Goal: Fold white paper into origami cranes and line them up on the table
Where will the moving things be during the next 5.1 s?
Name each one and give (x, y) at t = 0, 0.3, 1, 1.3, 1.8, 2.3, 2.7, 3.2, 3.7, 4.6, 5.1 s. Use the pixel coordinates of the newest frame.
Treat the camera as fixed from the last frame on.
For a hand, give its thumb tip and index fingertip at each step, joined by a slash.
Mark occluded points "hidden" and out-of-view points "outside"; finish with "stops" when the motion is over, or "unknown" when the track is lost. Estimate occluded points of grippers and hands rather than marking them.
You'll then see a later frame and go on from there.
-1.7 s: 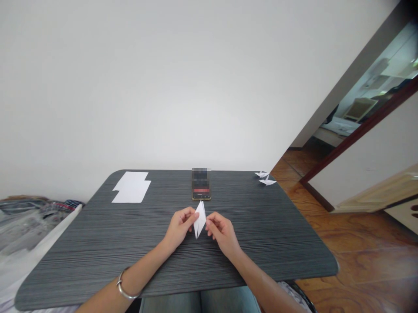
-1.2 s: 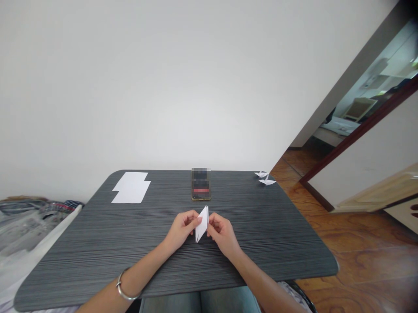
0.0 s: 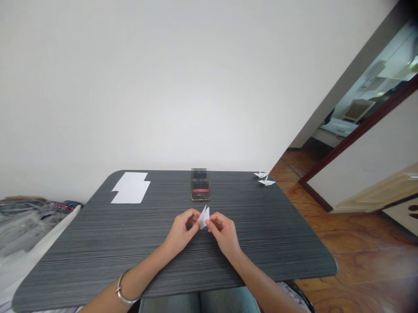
left hand: (203, 221)/(203, 223) (202, 220)/(202, 225) (199, 221)/(204, 213) (198, 221)/(200, 218) (200, 222)/(197, 223) (200, 224)/(199, 224) (201, 221)/(200, 224) (203, 221)/(201, 224) (208, 224)/(202, 224) (210, 231)/(208, 238) (209, 225)/(203, 232)

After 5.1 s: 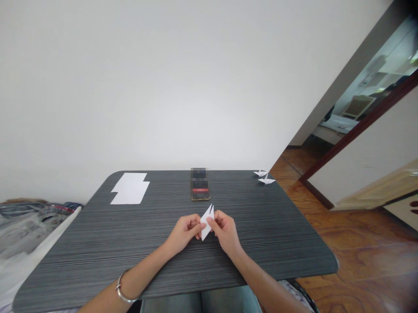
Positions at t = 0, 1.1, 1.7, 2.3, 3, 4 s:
partly folded white origami paper: (207, 223) (204, 224) (204, 222) (202, 216) (197, 217) (201, 222)
left hand: (208, 225)/(203, 232) (204, 219)/(199, 228) (205, 219)/(196, 222) (203, 218)/(197, 222) (202, 216)/(196, 221) (202, 218)/(196, 224)
right hand: (208, 217)/(213, 227) (204, 221)/(208, 228) (203, 220)/(207, 227) (201, 221)/(204, 228) (204, 217)/(205, 224) (205, 220)/(208, 222)

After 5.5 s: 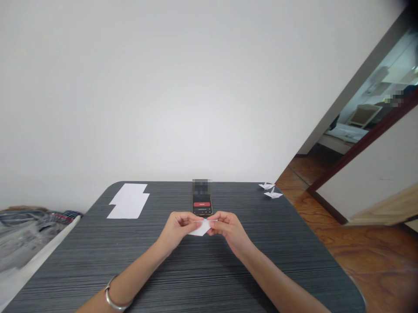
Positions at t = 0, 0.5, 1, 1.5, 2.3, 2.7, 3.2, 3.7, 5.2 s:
left hand: (203, 225)/(203, 223) (201, 229)/(201, 232) (200, 230)/(203, 234) (200, 230)/(203, 234) (203, 231)/(201, 236) (202, 234)/(203, 236) (202, 233)/(202, 236) (202, 230)/(199, 230) (199, 228)/(197, 231)
right hand: (208, 223)/(208, 222) (212, 225)/(212, 226) (211, 226)/(213, 226) (211, 226)/(211, 228) (211, 228)/(211, 232) (210, 230)/(211, 237) (210, 230)/(211, 237) (209, 230)/(209, 235) (209, 227)/(209, 231)

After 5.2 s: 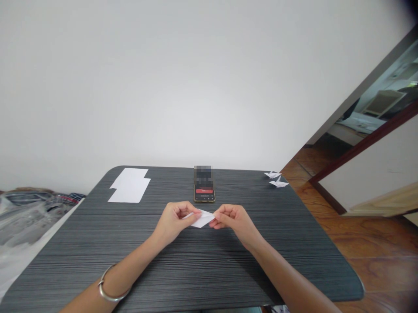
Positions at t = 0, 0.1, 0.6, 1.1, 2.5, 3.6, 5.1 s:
left hand: (201, 215)/(199, 218) (203, 217)/(200, 219) (203, 214)/(199, 216) (204, 217)/(200, 218) (204, 217)/(202, 220) (205, 213)/(208, 216) (203, 217)/(206, 210)
right hand: (212, 215)/(212, 218) (210, 217)/(210, 220) (207, 218)/(208, 222) (203, 222)/(205, 222) (209, 215)/(207, 219) (206, 217)/(207, 218) (205, 220)/(205, 222)

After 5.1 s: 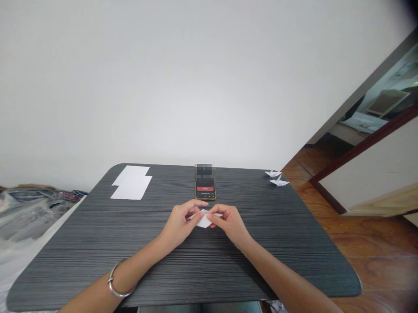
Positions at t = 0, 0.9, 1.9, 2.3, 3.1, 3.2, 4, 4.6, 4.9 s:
partly folded white origami paper: (204, 219) (203, 216) (203, 215) (203, 214) (203, 215) (203, 216) (204, 217) (203, 212) (207, 203)
left hand: (205, 213)/(208, 206) (206, 215)/(207, 213) (203, 212)/(204, 214) (204, 211)/(203, 214) (204, 212)/(204, 215) (205, 212)/(204, 215) (204, 211)/(209, 214) (198, 203)/(205, 198) (204, 213)/(203, 195)
right hand: (206, 216)/(207, 218) (210, 212)/(210, 211) (212, 209)/(208, 210) (212, 209)/(208, 210) (214, 206)/(210, 212) (210, 211)/(210, 215) (210, 209)/(212, 215) (215, 204)/(212, 209) (221, 199)/(218, 204)

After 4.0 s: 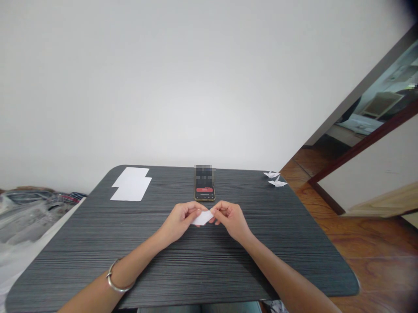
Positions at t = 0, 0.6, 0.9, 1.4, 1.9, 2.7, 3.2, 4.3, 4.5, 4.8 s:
partly folded white origami paper: (203, 217) (202, 213) (206, 203) (203, 204) stops
left hand: (204, 212)/(208, 215) (197, 204)/(205, 199) (203, 213)/(202, 196) (202, 213)/(201, 208) (204, 215)/(202, 214) (206, 213)/(203, 215) (206, 211)/(202, 216) (204, 209)/(199, 213) stops
right hand: (209, 210)/(211, 216) (214, 205)/(211, 210) (220, 200)/(217, 205) (215, 210)/(210, 201) (209, 217)/(210, 214) (208, 215)/(209, 215) (208, 212)/(211, 216) (208, 215)/(210, 214) (209, 212)/(210, 213) (208, 211)/(211, 214)

